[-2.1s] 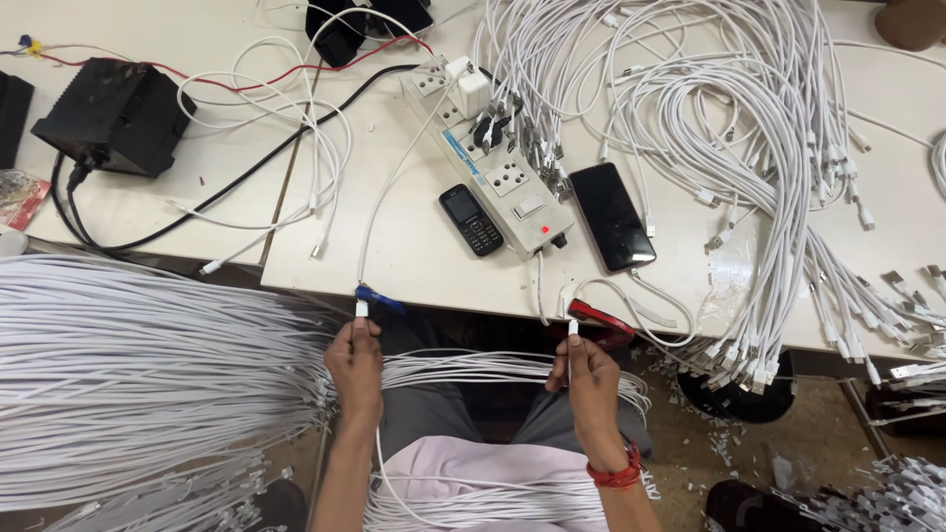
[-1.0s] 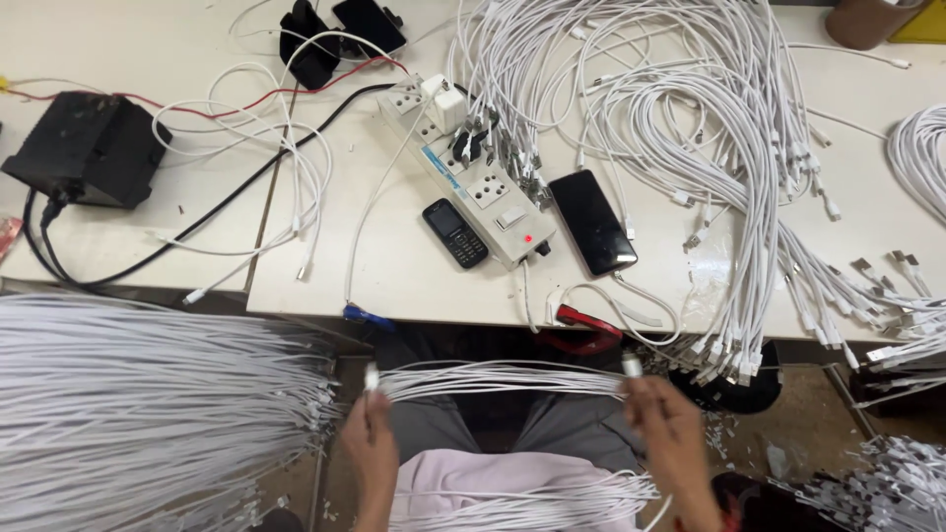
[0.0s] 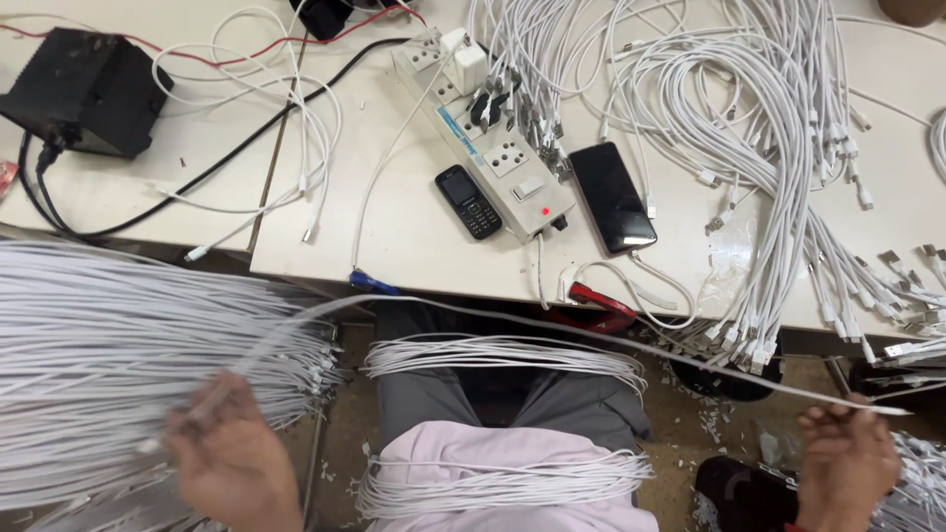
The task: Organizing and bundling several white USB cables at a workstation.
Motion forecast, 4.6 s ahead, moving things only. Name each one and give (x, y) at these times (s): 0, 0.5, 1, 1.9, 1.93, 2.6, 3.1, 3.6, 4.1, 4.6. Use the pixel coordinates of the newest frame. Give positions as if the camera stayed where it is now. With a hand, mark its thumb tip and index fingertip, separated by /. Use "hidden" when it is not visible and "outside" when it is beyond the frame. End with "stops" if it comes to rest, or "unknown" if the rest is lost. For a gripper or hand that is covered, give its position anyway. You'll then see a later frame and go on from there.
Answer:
white USB cable: hidden hidden hidden (533, 473) (532, 475) (577, 475) (526, 471) (520, 467) (499, 465) (486, 478)
left hand: (165, 440)/(191, 425) (328, 439)/(347, 435) (424, 430)/(451, 455) (281, 429)/(306, 428) (277, 425)/(304, 422) (327, 388)/(334, 364) (351, 314)/(362, 310) (358, 299)/(369, 296) (358, 293)/(370, 291) (360, 299)/(376, 299)
right hand: (871, 412)/(849, 402) (709, 427)/(695, 425) (520, 462)/(526, 453) (793, 468)/(801, 475) (794, 470)/(803, 477) unknown

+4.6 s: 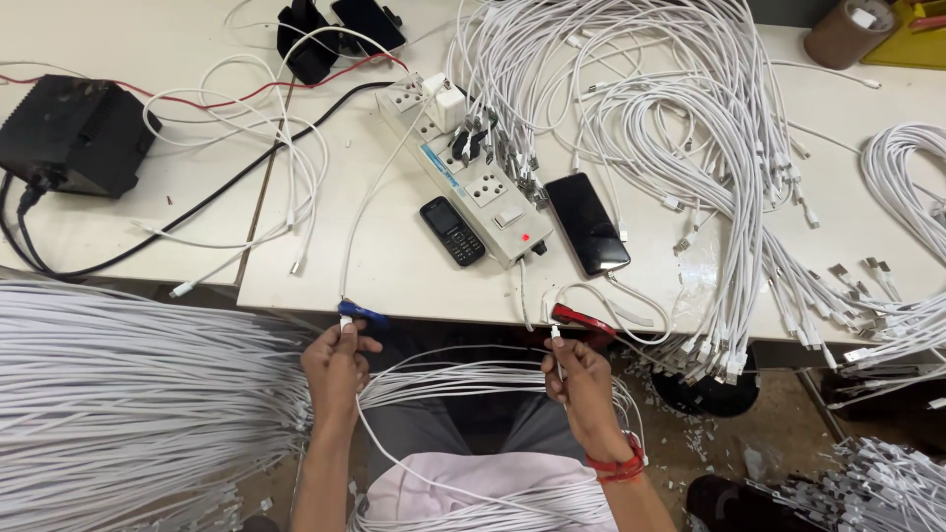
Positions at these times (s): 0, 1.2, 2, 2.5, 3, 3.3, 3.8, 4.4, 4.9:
white USB cable: (480, 499) (476, 495) (444, 498) (399, 480) (388, 470) (383, 466) (382, 461) (391, 469) (391, 469)
left hand: (351, 324)/(365, 324) (346, 322)/(363, 329) (344, 328)/(361, 342) (340, 341)/(354, 358) (344, 348)/(363, 357) (343, 353)/(365, 361) (337, 354)/(360, 364) (342, 357)/(357, 378) (345, 354)/(360, 376)
right hand: (559, 339)/(548, 346) (556, 333)/(546, 341) (555, 335)/(543, 348) (550, 353)/(532, 374) (552, 354)/(532, 372) (549, 360)/(539, 377) stops

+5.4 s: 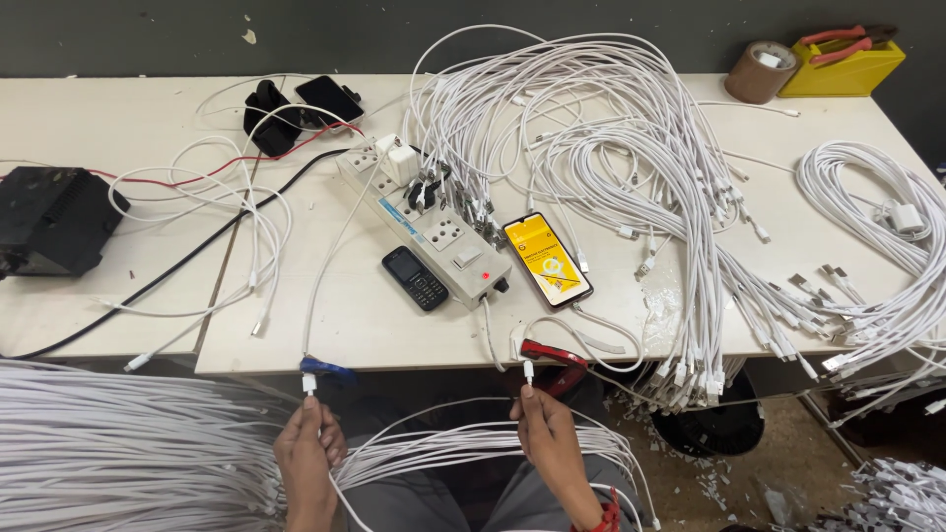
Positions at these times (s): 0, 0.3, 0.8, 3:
left hand: (310, 400)/(329, 421) (310, 400)/(331, 421) (311, 400)/(329, 402) outside
right hand: (528, 388)/(516, 419) (527, 387)/(512, 420) (527, 388)/(512, 419) (694, 490)/(681, 500)

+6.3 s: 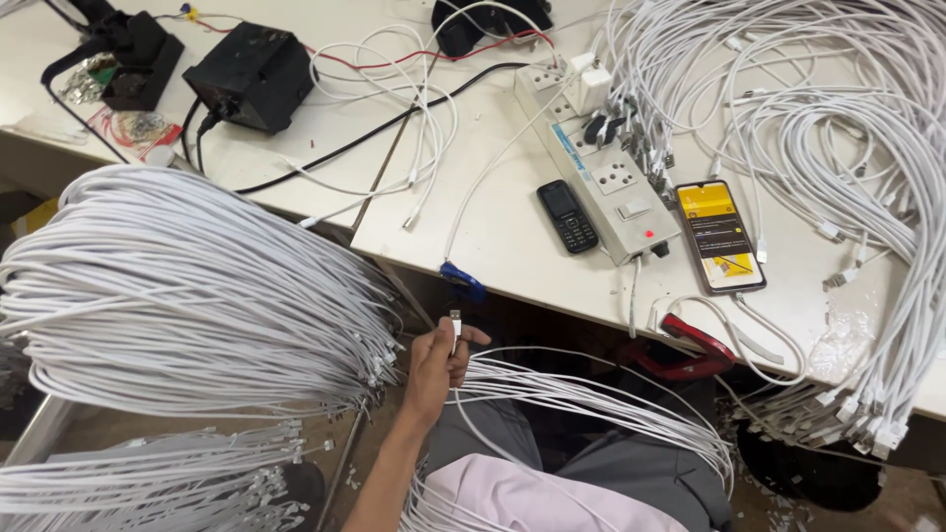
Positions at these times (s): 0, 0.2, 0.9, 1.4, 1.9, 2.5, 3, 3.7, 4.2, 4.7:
white USB cable: (569, 495) (584, 496) (599, 511) (616, 509) (662, 521) (653, 516) (653, 525) (657, 523) outside outside
left hand: (441, 318)/(478, 344) (438, 302)/(466, 335) (440, 285)/(465, 318) (435, 277)/(458, 307) (440, 281)/(464, 307) (439, 281)/(462, 308) (430, 283)/(460, 312) (441, 295)/(455, 320) stops

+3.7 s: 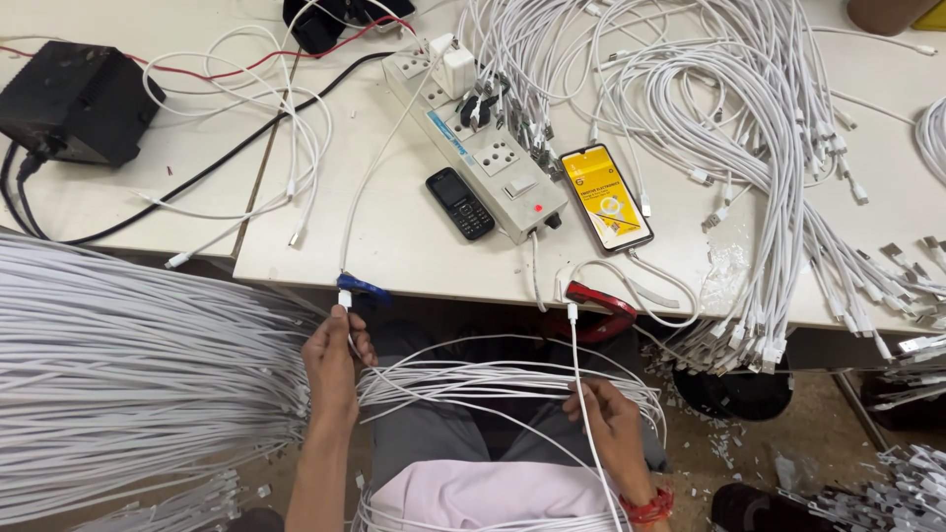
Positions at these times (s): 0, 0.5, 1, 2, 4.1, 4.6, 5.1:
left hand: (337, 308)/(360, 329) (336, 310)/(360, 331) (337, 312)/(360, 333) (343, 311)/(364, 330) (155, 505)/outside (363, 529)/outside (447, 512)/(444, 525)
right hand: (584, 386)/(572, 387) (593, 391)/(579, 396) (598, 394)/(581, 397) (586, 335)/(549, 351) outside outside (518, 526)/(523, 514)

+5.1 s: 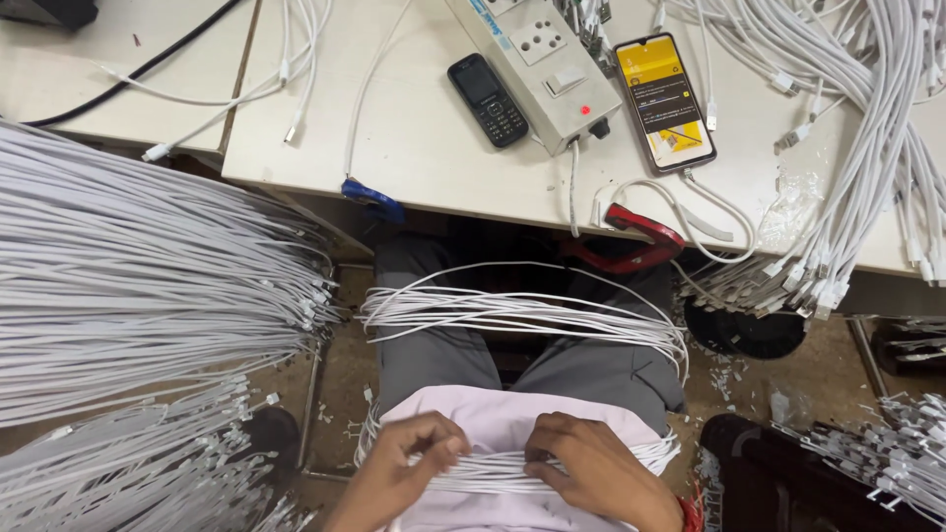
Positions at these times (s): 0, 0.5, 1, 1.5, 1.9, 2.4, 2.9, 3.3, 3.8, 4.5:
white USB cable: hidden (517, 459) (552, 474) (561, 465) (519, 517) (519, 512) (521, 509) (502, 509) (519, 507) (529, 507)
left hand: (458, 452)/(454, 463) (332, 429)/(355, 439) (243, 400)/(283, 415) (256, 336)/(271, 327) (309, 301)/(340, 288) (346, 221)/(382, 248) (345, 209)/(380, 231) (344, 204)/(377, 222) (345, 209)/(378, 231) (347, 208)/(378, 232)
right hand: (531, 470)/(536, 458) (604, 470)/(611, 454) (841, 477)/(818, 481) (930, 437)/(908, 434) (784, 409)/(770, 398) (612, 356)/(611, 342) (608, 360)/(609, 347) (599, 312)/(608, 306) (613, 253)/(634, 272) (605, 254)/(622, 272)

